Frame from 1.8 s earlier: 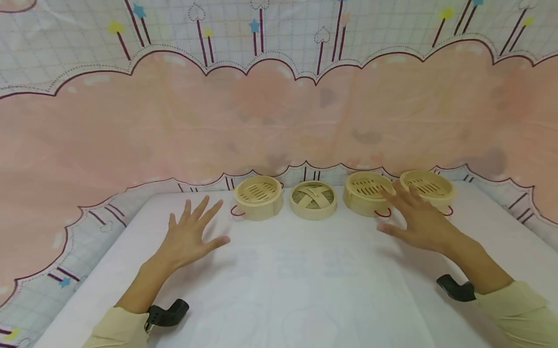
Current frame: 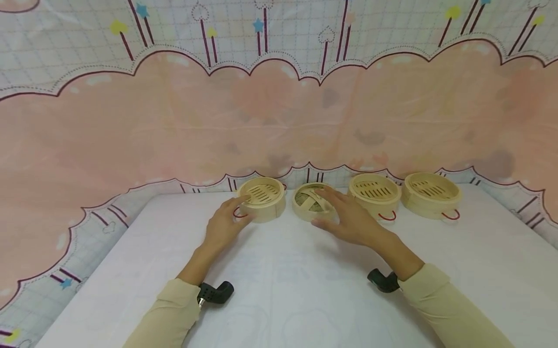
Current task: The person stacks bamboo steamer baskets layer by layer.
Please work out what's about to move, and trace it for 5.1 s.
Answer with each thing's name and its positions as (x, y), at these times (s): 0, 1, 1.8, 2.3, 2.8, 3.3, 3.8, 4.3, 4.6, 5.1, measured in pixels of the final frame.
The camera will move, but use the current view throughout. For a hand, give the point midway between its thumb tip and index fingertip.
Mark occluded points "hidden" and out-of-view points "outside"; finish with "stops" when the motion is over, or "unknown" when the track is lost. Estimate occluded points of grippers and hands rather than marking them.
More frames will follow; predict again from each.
bamboo steamer basket with red handles: (261, 198) (261, 200) (259, 203) (265, 206) (269, 210) (277, 213) (286, 225) (295, 237) (297, 240) (298, 243)
left hand: (246, 206) (244, 206) (237, 209) (240, 211) (244, 214) (250, 219) (258, 229) (266, 241) (268, 245) (269, 246)
right hand: (308, 205) (289, 204) (281, 202) (279, 203) (281, 206) (290, 212) (299, 224) (309, 236) (312, 240) (312, 242)

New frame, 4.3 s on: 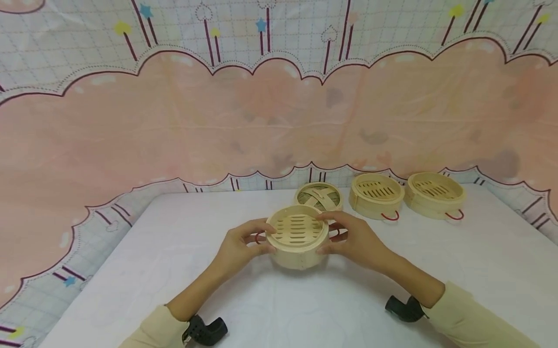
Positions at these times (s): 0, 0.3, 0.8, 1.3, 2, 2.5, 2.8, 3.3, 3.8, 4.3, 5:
right hand: (311, 235) (314, 239) (315, 241) (315, 239) (316, 238) (305, 238) (304, 238) (326, 216) (359, 198) (375, 198) (378, 200)

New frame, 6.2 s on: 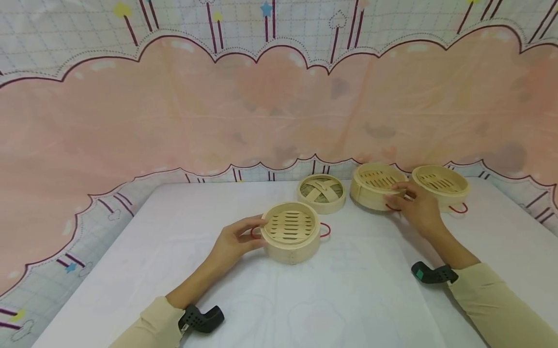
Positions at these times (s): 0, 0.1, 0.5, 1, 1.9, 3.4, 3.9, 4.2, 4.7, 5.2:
bamboo steamer basket with red handles: (290, 232) (291, 232) (290, 233) (290, 234) (291, 233) (290, 236) (288, 239) (288, 241) stops
bamboo steamer basket with red handles: (379, 187) (379, 185) (376, 180) (364, 182) (333, 177) (308, 200) (301, 205) (297, 207) (293, 210) (290, 212)
right hand: (383, 192) (383, 191) (381, 187) (371, 190) (342, 186) (319, 206) (313, 211) (310, 213) (306, 215) (304, 218)

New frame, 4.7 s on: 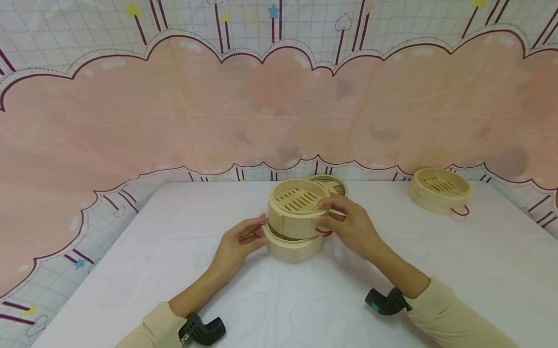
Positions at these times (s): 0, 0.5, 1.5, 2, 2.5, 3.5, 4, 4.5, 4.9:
right hand: (311, 213) (308, 216) (306, 218) (305, 221) (304, 222) (307, 221) (308, 221) stops

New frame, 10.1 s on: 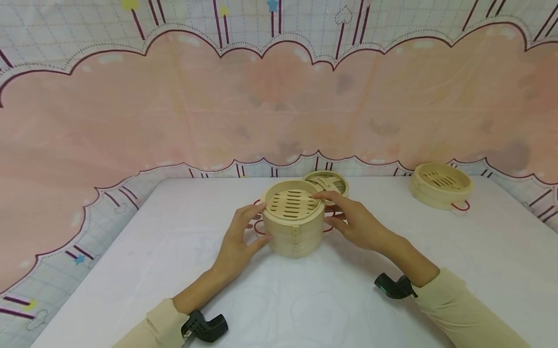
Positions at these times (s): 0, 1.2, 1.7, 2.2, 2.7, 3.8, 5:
right hand: (314, 209) (323, 207) (342, 189) (364, 177) (393, 172) (441, 170) (442, 190)

